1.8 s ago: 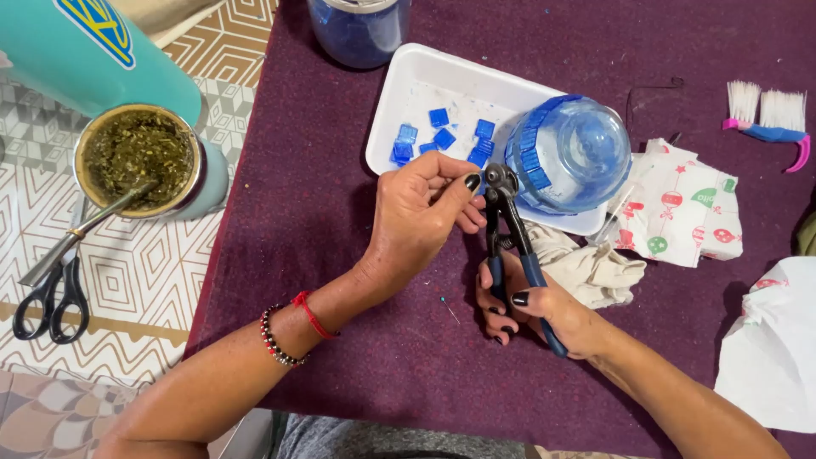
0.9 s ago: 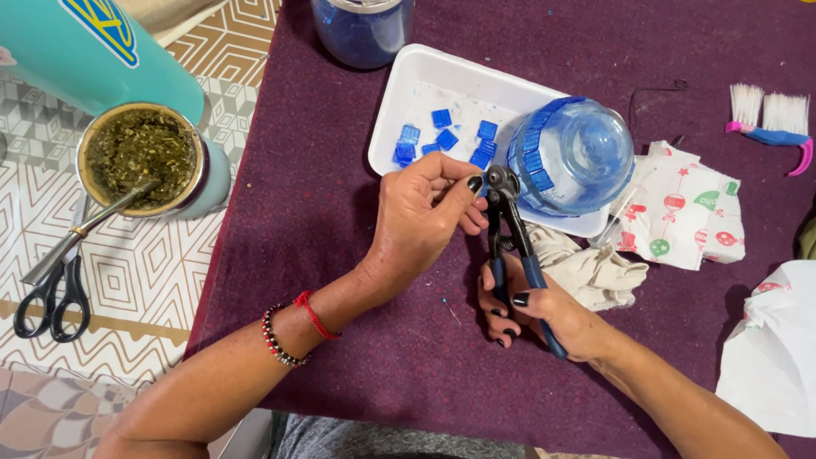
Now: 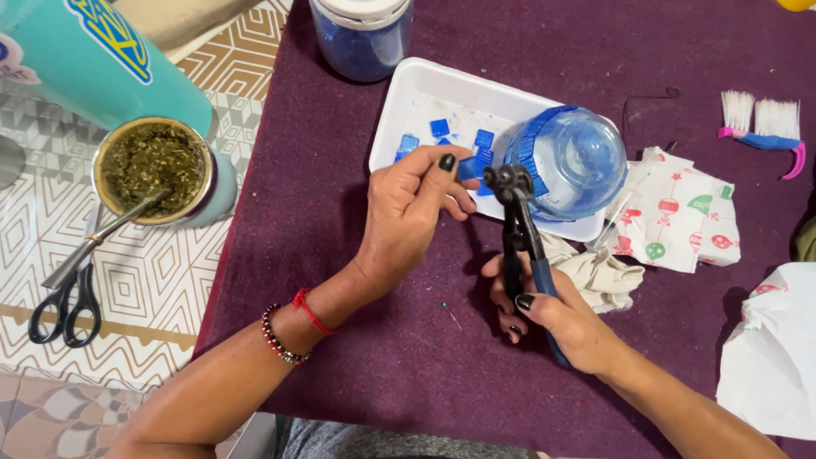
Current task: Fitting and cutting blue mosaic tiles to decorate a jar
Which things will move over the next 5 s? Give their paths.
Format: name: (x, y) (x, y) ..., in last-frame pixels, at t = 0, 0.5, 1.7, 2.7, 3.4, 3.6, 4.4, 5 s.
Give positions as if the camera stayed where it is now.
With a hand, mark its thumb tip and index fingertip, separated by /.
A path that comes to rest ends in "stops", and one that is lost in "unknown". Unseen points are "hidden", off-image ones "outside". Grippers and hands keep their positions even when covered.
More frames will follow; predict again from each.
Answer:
tile nippers with blue handles: (523, 245) (456, 269) (465, 291) stops
trimmed blue mosaic tile: (464, 166) (457, 147) (557, 222) (554, 203) stops
left hand: (449, 161)/(470, 160) (453, 150)/(454, 141) (534, 213)/(531, 205) (533, 203)/(537, 174) (541, 195)/(546, 169) (541, 193)/(543, 168) (536, 196)/(537, 159) (527, 179)/(534, 153)
right hand: (520, 304)/(488, 284) (476, 312)/(495, 243) (558, 227)/(559, 214) (567, 202)/(567, 205) (561, 201)/(568, 208) (559, 202)/(565, 213) (567, 203)/(565, 200) (543, 246)/(559, 244)

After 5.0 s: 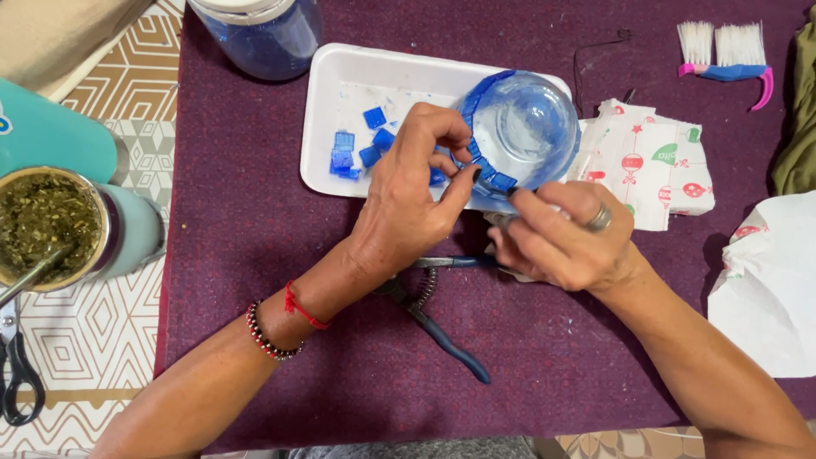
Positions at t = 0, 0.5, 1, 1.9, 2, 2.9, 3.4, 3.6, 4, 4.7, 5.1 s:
tile nippers with blue handles: (427, 289) (427, 289) (427, 289) (427, 289) (427, 289) (427, 289) (427, 289) (427, 289) (427, 289) (431, 295) (443, 262)
trimmed blue mosaic tile: (502, 182) (503, 181) (503, 183) (503, 183) (503, 183) (503, 183) (503, 183) (503, 183) (469, 166) (413, 138) (382, 123)
left hand: (468, 162)/(467, 133) (473, 162)/(464, 137) (473, 164)/(466, 139) (473, 165)/(470, 138) (472, 164)/(471, 138) (501, 181)/(507, 176) (496, 180)/(520, 145) (494, 180)/(506, 130) (504, 190)/(535, 170) (490, 168)/(514, 141) (384, 135)/(376, 116)
right hand: (496, 233)/(514, 227) (497, 226)/(515, 226) (509, 235)/(529, 235) (520, 188)/(529, 191) (517, 189)/(526, 189) (511, 195)/(517, 185) (542, 198)/(537, 188) (535, 201)/(527, 188) (537, 199)/(526, 186) (461, 377)/(474, 249) (470, 313)/(479, 253)

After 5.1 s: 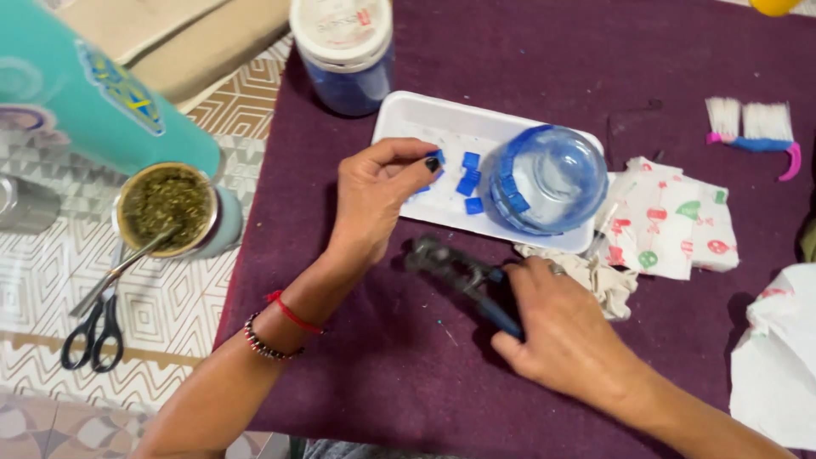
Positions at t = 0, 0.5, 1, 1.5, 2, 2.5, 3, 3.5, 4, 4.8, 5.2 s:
tile nippers with blue handles: (474, 283) (502, 244) (498, 248) (501, 248) (500, 249) (504, 246) (503, 250) (501, 251) (500, 251) (485, 266) (453, 301)
trimmed blue mosaic tile: (436, 157) (468, 190) (467, 192) (468, 193) (469, 195) (470, 196) (471, 200) (471, 201) (472, 203) hidden hidden
left hand: (439, 166)/(434, 150) (456, 194)/(456, 181) (459, 195)/(459, 183) (460, 196)/(461, 182) (462, 197)/(463, 185) (461, 198)/(463, 185) (464, 203)/(465, 190) (465, 204)/(465, 191) (465, 205)/(467, 193) (427, 161)/(443, 145) (470, 195)/(506, 185)
right hand: (495, 334)/(509, 280) (510, 314)/(518, 311) (503, 314)/(508, 317) (503, 307)/(499, 311) (499, 307)/(493, 307) (503, 306)/(486, 311) (503, 314)/(476, 303) (502, 318)/(472, 302) (495, 315)/(484, 320) (492, 321)/(503, 253) (457, 337)/(484, 269)

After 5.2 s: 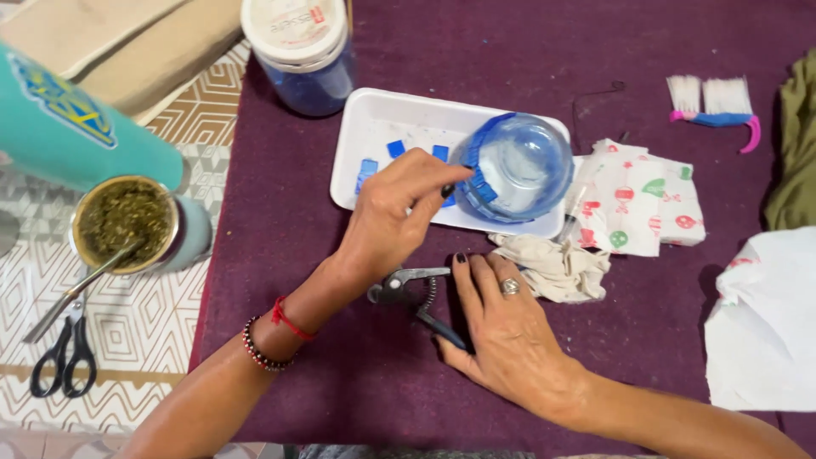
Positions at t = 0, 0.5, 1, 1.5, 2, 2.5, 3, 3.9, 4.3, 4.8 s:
left hand: (435, 187)/(469, 174) (500, 212)/(510, 180) (464, 194)/(478, 152) (481, 197)/(487, 160) (485, 201)/(484, 157) (473, 193)/(481, 150) (481, 193)/(481, 153) (499, 222)/(465, 125) (483, 221)/(461, 123) (483, 217)/(497, 70)
right hand: (436, 330)/(457, 260) (520, 211)/(518, 207) (521, 202)/(519, 197) (514, 201)/(511, 202) (509, 199)/(514, 205) (526, 207)/(520, 203) (521, 206)/(506, 202) (525, 229)/(571, 111) (502, 203)/(584, 116) (502, 216)/(580, 114)

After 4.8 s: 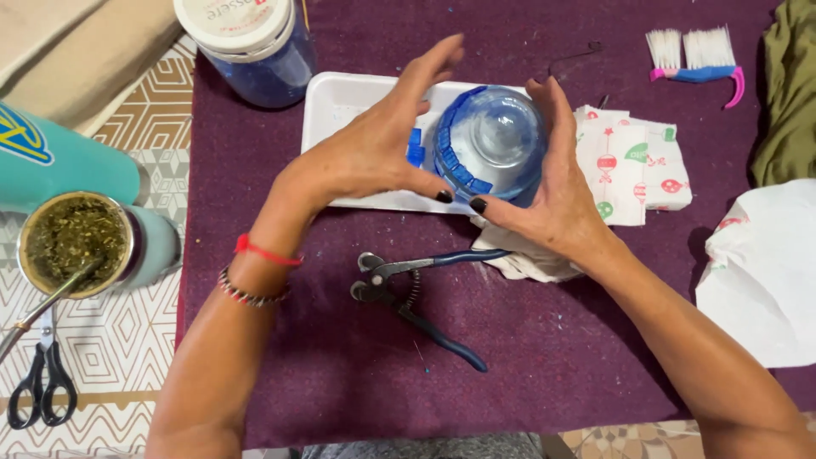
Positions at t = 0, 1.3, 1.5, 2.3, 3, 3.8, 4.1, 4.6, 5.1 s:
trimmed blue mosaic tile: (481, 186) (483, 186) (482, 187) (481, 188) (481, 188) (484, 188) (481, 174) (462, 177) (463, 178)
crumpled off-white rag: (525, 255) (525, 255) (525, 255) (542, 256) (544, 249) (519, 252) stops
left hand: (458, 203)/(457, 42) (455, 182)/(466, 40) (461, 186)/(463, 38) (492, 228)/(492, 254) (516, 268)/(523, 281) (417, 171)/(449, 71) (416, 149)/(432, 57) (417, 150)/(435, 63) (369, 127)/(413, 55)
right hand: (478, 199)/(551, 83) (477, 186)/(548, 86) (473, 186)/(548, 85) (533, 257)/(539, 239) (540, 211)/(554, 196) (506, 207)/(558, 70) (501, 202)/(573, 73) (482, 214)/(565, 93) (523, 193)/(580, 72)

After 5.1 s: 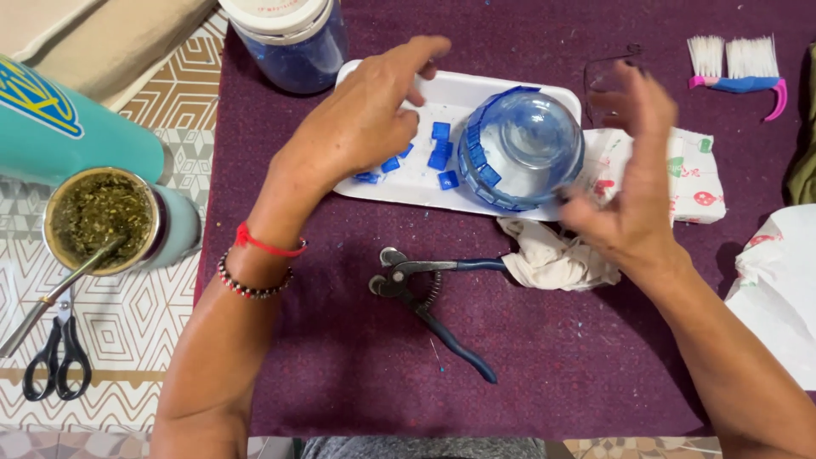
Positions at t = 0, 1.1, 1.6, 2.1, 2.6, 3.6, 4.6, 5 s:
tile nippers with blue handles: (435, 291) (435, 291) (435, 291) (435, 291) (435, 291) (462, 269) (475, 221) (480, 233)
square blue mosaic tile: hidden hidden hidden hidden hidden (390, 126) (419, 153) (410, 152)
left hand: (397, 118)/(447, 45) (399, 155)/(450, 146) (382, 149)/(417, 152) (405, 149)/(431, 165) (446, 178)/(432, 146) (399, 141)/(400, 115) (423, 166)/(409, 137) (418, 167)/(410, 149)
right hand: (557, 195)/(629, 72) (593, 171)/(585, 143) (590, 160)/(600, 126) (587, 166)/(598, 127) (441, 360)/(453, 268) (493, 324)/(475, 261) (504, 280)/(448, 264) (508, 284)/(449, 264)

